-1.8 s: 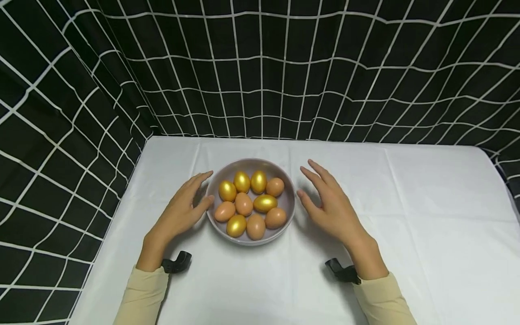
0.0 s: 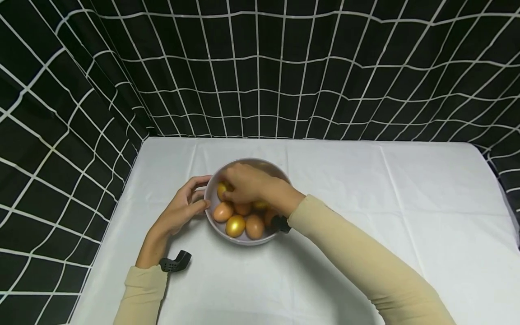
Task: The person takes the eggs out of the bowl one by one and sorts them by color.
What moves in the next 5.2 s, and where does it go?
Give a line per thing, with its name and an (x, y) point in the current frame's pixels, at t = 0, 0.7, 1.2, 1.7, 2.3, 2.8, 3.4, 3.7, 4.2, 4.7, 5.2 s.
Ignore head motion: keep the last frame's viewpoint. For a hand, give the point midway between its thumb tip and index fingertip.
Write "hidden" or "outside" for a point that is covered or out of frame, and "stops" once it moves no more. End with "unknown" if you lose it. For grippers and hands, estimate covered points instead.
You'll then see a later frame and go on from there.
golden egg: (223, 190) (222, 194) (222, 190) (229, 188) (257, 182) (282, 174) (303, 175) (305, 177) (311, 182) stops
right hand: (238, 189) (237, 193) (236, 190) (241, 186) (267, 181) (291, 173) (311, 173) (313, 175) stops

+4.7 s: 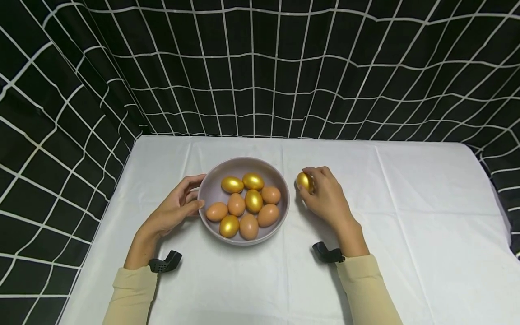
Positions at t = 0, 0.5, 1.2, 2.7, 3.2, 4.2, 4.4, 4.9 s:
golden egg: (232, 185) (232, 185) (232, 185) (227, 185) (227, 186) (248, 175) (255, 172) (280, 169)
right hand: (310, 177) (309, 177) (292, 166) (239, 186) (239, 187) (260, 175) (267, 173) (290, 170)

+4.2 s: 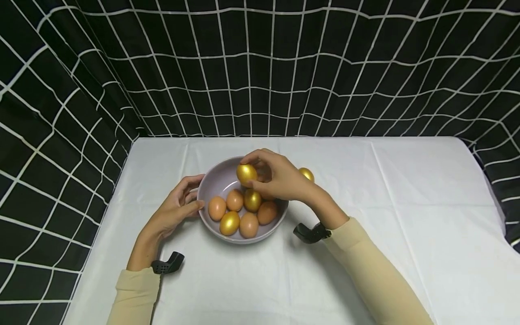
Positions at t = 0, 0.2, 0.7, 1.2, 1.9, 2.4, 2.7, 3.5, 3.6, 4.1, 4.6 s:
golden egg: (246, 174) (253, 171) (278, 167) (299, 165) (321, 165) (324, 172) (324, 174) stops
right hand: (259, 173) (265, 171) (288, 168) (307, 165) (325, 164) (327, 170) (327, 172) (326, 169) (326, 168) (321, 165) (301, 164)

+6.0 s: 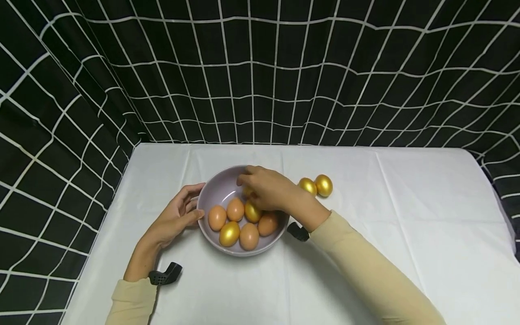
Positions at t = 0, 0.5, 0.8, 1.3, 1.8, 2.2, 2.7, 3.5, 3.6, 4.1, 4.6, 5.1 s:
golden egg: (249, 190) (248, 191) (248, 191) (248, 191) (249, 189) (253, 187) (265, 184) (289, 178) (293, 177) (316, 172) (329, 173) (340, 178)
right hand: (258, 189) (262, 192) (261, 192) (259, 193) (260, 189) (264, 187) (274, 183) (298, 178) (302, 176) (322, 172) (333, 172) (343, 175)

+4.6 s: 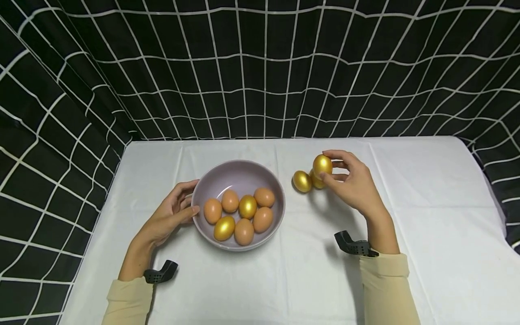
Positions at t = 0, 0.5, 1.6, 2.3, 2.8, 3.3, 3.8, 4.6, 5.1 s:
golden egg: (323, 166) (334, 170) (337, 178) stops
right hand: (327, 164) (337, 167) (339, 174) (338, 167) (327, 165) (296, 173) (276, 184) (257, 201) (253, 207)

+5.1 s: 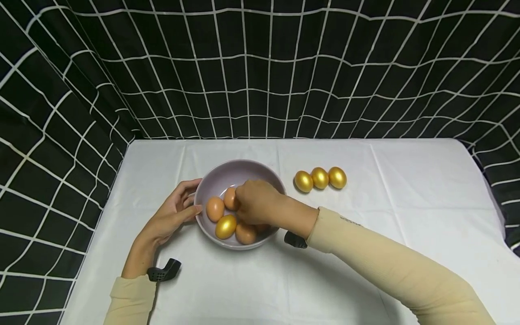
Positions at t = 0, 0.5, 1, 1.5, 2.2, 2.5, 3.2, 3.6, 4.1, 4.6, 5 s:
golden egg: hidden (237, 208) (234, 210) (239, 203) (261, 188) (273, 183) (295, 173) (314, 167) (332, 164) (345, 165) (356, 170)
right hand: (255, 207) (250, 206) (248, 209) (251, 201) (270, 186) (281, 182) (304, 172) (320, 165) (335, 162) (347, 162) (358, 166)

